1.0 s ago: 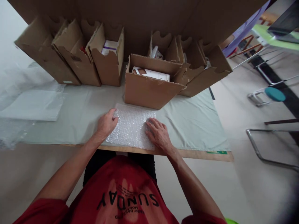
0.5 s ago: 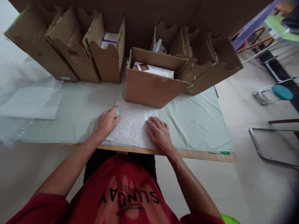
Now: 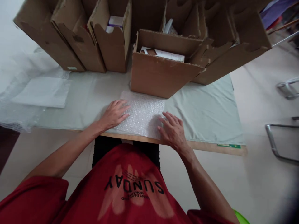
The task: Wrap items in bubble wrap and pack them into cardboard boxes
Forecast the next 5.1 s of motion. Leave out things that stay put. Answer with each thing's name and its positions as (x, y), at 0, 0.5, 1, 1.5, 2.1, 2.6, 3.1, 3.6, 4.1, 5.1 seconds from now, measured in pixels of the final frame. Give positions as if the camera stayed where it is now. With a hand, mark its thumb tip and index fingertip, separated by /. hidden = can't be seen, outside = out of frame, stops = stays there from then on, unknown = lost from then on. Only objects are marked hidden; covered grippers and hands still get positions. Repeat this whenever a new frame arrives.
bubble wrap sheet: (140, 116) (140, 115) (141, 115) (140, 115) (141, 114) (140, 113) (142, 114) (145, 114) (140, 112) (145, 112)
left hand: (127, 115)/(130, 109) (130, 134)/(132, 128) (133, 123)/(131, 126) (122, 120)/(122, 121) (122, 118)/(127, 115) (117, 120)/(124, 117) (124, 106)/(122, 108) (134, 113)/(137, 104) (144, 127)/(150, 115) (134, 112)/(138, 111)
right hand: (156, 127)/(155, 120) (159, 134)/(154, 133) (152, 136)/(152, 122) (158, 127)/(157, 128) (156, 128)/(153, 122) (157, 129)/(151, 126) (162, 114)/(161, 117) (160, 113)/(161, 113) (141, 123)/(145, 110) (164, 117)/(162, 117)

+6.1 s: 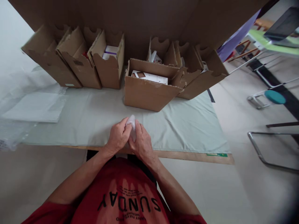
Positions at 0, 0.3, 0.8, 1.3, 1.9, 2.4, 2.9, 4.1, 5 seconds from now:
bubble wrap sheet: (132, 124) (128, 122) (138, 128) (144, 126) (222, 52) (200, 58) (149, 86) hidden hidden
left hand: (129, 123)/(132, 122) (133, 127)/(125, 115) (135, 125)/(134, 115) (141, 129)/(140, 127) (149, 87)/(154, 84) (146, 94)/(153, 93) (147, 89)/(150, 93) (137, 89)/(139, 91) (135, 90)/(130, 82)
right hand: (130, 133)/(134, 119) (124, 146)/(128, 123) (137, 127)/(138, 126) (142, 132)/(140, 127) (205, 63)/(209, 57) (191, 67)/(190, 67) (158, 89)/(155, 88) (151, 86)/(151, 88) (165, 98)/(172, 86)

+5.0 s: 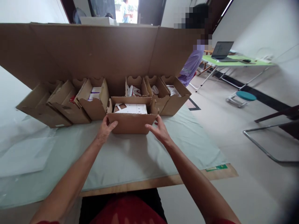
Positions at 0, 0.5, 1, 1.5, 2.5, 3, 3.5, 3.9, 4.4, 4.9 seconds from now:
cardboard box with white and brown carton: (132, 118) (118, 120) (118, 132) (118, 129) (105, 135) (111, 123) (116, 106) (117, 101) stops
left hand: (117, 121)/(113, 114) (94, 127)/(98, 116) (84, 138)/(90, 124) (79, 140)/(84, 123) (102, 166)/(81, 154) (118, 152)/(101, 141) (120, 127)/(108, 117) (119, 118)/(106, 112) (120, 118)/(107, 112) (117, 117)/(111, 112)
right hand: (143, 124)/(148, 111) (150, 123)/(147, 110) (145, 133)/(141, 119) (140, 133)/(138, 117) (129, 132)/(132, 119) (123, 130)/(123, 118) (124, 134)/(127, 121) (128, 132)/(125, 124) (137, 99)/(134, 96) (140, 104)/(137, 101)

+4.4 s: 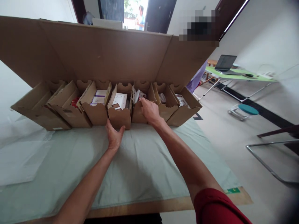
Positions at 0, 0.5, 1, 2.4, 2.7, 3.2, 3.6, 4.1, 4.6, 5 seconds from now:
cardboard box with white and brown carton: (121, 108) (122, 109) (122, 108) (125, 101) stops
cardboard box with white and purple cartons: (97, 104) (97, 104) (97, 104) (97, 104) (93, 104) (106, 163) (128, 160) (138, 150) (143, 145) (139, 143)
bubble wrap sheet: (18, 164) (18, 164) (18, 164) (18, 164) (18, 164) (18, 164) (18, 164) (18, 164) (2, 161) outside
left hand: (123, 126)/(109, 118) (119, 125)/(114, 118) (120, 126)/(116, 117) (122, 141)/(117, 128) (94, 170)/(93, 157) (67, 161)/(68, 149) unknown
right hand: (144, 108)/(140, 104) (146, 113)/(143, 110) (171, 112)/(167, 103) (128, 117)/(121, 111) (98, 106)/(97, 106) (150, 160)/(144, 163) (144, 189)/(147, 169) (148, 163)/(155, 152) (147, 167)/(153, 158) (145, 163)/(152, 158)

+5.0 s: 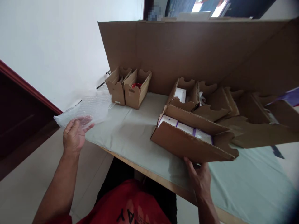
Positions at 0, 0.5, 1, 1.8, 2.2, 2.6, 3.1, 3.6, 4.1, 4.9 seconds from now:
cardboard box with white and purple cartons: (189, 137) (186, 132) (186, 132) (186, 132) (186, 132) (186, 132) (186, 132) (186, 132) (186, 132) (184, 129)
bubble wrap sheet: (91, 111) (118, 153) (145, 158) (133, 135) stops
bubble wrap sheet: hidden hidden (98, 96) (98, 96) (103, 92) (95, 89) (95, 114) (105, 142) (109, 133) (109, 134)
left hand: (81, 118)/(84, 119) (103, 145)/(106, 145) (130, 152)/(130, 153) (103, 108)/(103, 105) (101, 94)/(103, 94) (77, 85)/(78, 83) (79, 108)/(77, 108) (93, 121)/(92, 121) (98, 122)/(94, 121) (99, 126)/(97, 121)
right hand: (186, 157)/(193, 159) (196, 168)/(200, 162) (169, 165)/(170, 155) (157, 156)/(156, 150) (157, 155)/(157, 152) (157, 155)/(156, 151) (150, 157)/(150, 149) (123, 145)/(122, 141) (148, 145)/(149, 142) (207, 139)/(210, 141)

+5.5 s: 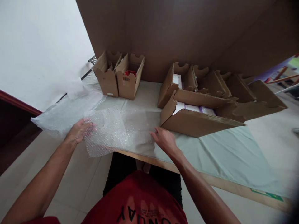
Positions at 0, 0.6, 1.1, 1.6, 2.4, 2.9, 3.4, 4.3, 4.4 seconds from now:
bubble wrap sheet: (142, 129) (149, 120) (136, 120) (128, 127) (124, 122) (123, 124) (125, 124) (132, 128) (133, 129)
bubble wrap sheet: (106, 132) (112, 131) (114, 132) (124, 138) (123, 128) (123, 128) (127, 129) (133, 133) (135, 134)
left hand: (94, 124)/(91, 121) (103, 123)/(102, 118) (100, 113)/(109, 121) (111, 119)/(110, 109) (109, 122)/(113, 116) (109, 127)/(107, 119) (115, 133)/(119, 130) (125, 144)/(133, 141) (128, 145)/(135, 144)
right hand: (151, 134)/(153, 134) (156, 110)/(163, 115) (148, 102)/(154, 106) (146, 118)/(150, 123) (139, 121)/(140, 114) (141, 130)/(143, 124) (142, 133)/(144, 126) (148, 149)/(150, 132) (148, 155)/(148, 135)

